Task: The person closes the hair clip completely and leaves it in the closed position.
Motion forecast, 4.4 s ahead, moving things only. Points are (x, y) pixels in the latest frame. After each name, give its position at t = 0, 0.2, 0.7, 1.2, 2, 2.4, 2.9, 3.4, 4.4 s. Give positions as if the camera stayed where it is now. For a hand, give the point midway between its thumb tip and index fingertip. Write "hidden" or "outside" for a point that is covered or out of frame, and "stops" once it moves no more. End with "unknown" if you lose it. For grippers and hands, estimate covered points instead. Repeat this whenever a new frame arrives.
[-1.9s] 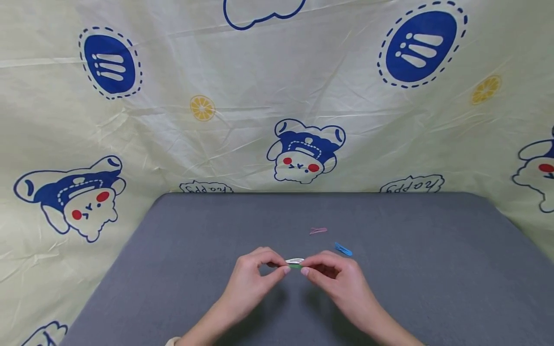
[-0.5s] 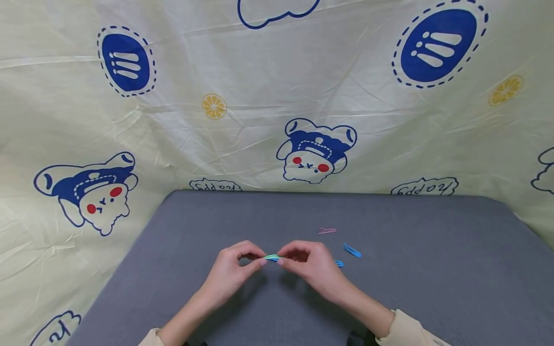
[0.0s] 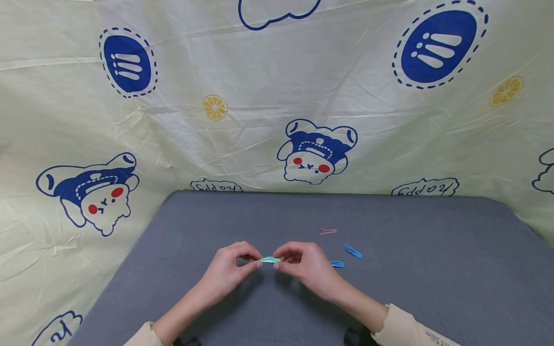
green hair clip: (270, 259) (271, 261) (274, 266) (274, 269) (273, 271) stops
left hand: (273, 261) (274, 262) (276, 267) (277, 271) (276, 271) (276, 271) (276, 271) (276, 266) (295, 245)
right hand: (283, 260) (285, 262) (287, 268) (288, 271) (287, 272) (287, 273) (288, 274) (292, 269) (315, 253)

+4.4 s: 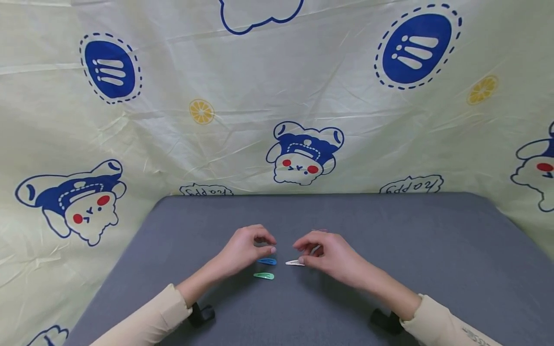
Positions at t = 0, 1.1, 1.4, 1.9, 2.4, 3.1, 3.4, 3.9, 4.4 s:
left hand: (286, 246) (309, 231) (312, 230) (315, 232) (313, 230) (312, 230) (311, 229) (306, 227) (302, 227)
right hand: (305, 253) (335, 228) (337, 228) (334, 229) (332, 231) (332, 232) (332, 232) (332, 230) (330, 226)

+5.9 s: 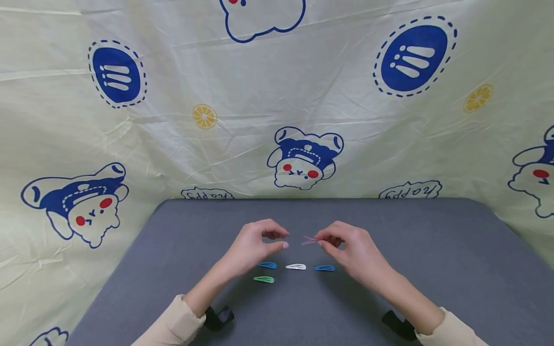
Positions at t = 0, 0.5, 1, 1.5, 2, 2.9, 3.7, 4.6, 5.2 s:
pink hair clip: (311, 241) (310, 250) (315, 262) (315, 274) (314, 277) (309, 280) (308, 279) (308, 279) (305, 289)
left hand: (298, 240) (301, 252) (301, 262) (307, 275) (312, 278) (314, 278) (313, 280) (312, 280) (310, 286)
right hand: (325, 244) (325, 253) (328, 266) (331, 274) (330, 278) (323, 284) (322, 280) (323, 280) (321, 287)

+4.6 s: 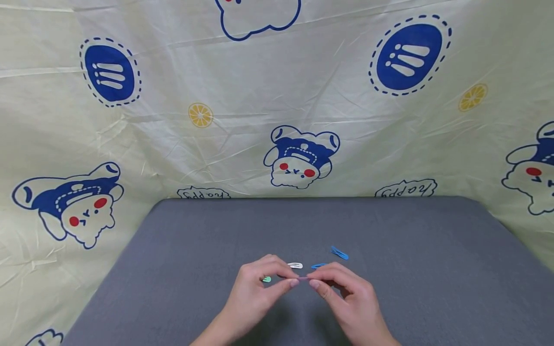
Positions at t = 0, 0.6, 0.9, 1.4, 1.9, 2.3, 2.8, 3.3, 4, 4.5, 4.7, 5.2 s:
pink hair clip: (304, 278) (301, 287) (302, 285) (301, 283) (301, 282) (299, 278) (297, 275) (298, 272) (295, 270) (294, 273) stops
left hand: (308, 279) (306, 285) (306, 284) (306, 283) (306, 280) (304, 278) (300, 275) (300, 272) (296, 270) (296, 273) stops
right hand: (319, 278) (317, 286) (316, 285) (314, 283) (315, 280) (314, 278) (311, 272) (309, 271) (306, 272) stops

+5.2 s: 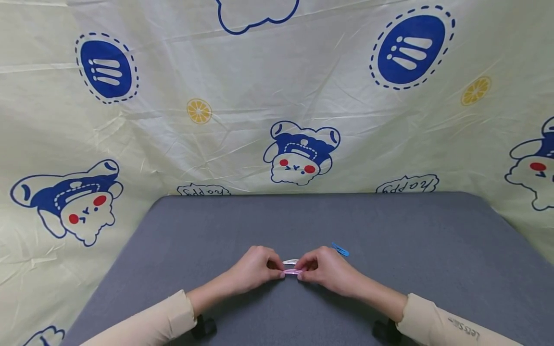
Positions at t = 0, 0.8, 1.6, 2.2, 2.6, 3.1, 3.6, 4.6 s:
left hand: (295, 271) (294, 272) (294, 274) (295, 274) (292, 268) (297, 261) (310, 252) (329, 241)
right hand: (306, 272) (306, 273) (308, 274) (310, 273) (314, 270) (320, 261) (331, 251) (353, 239)

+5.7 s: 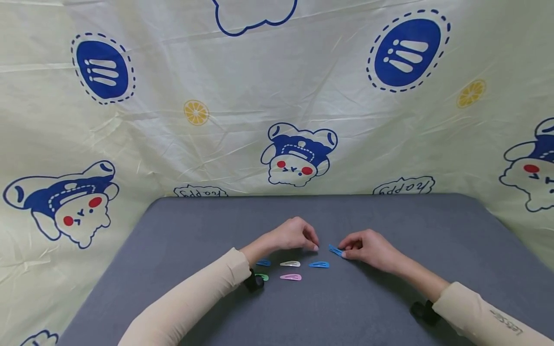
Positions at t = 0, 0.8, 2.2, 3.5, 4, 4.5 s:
blue hair clip: (337, 251) (334, 256) (323, 246) (304, 253) (304, 267) (305, 279)
left hand: (327, 246) (325, 247) (311, 244) (299, 253) (296, 264) (297, 278)
right hand: (348, 250) (347, 254) (338, 244) (322, 251) (322, 265) (323, 275)

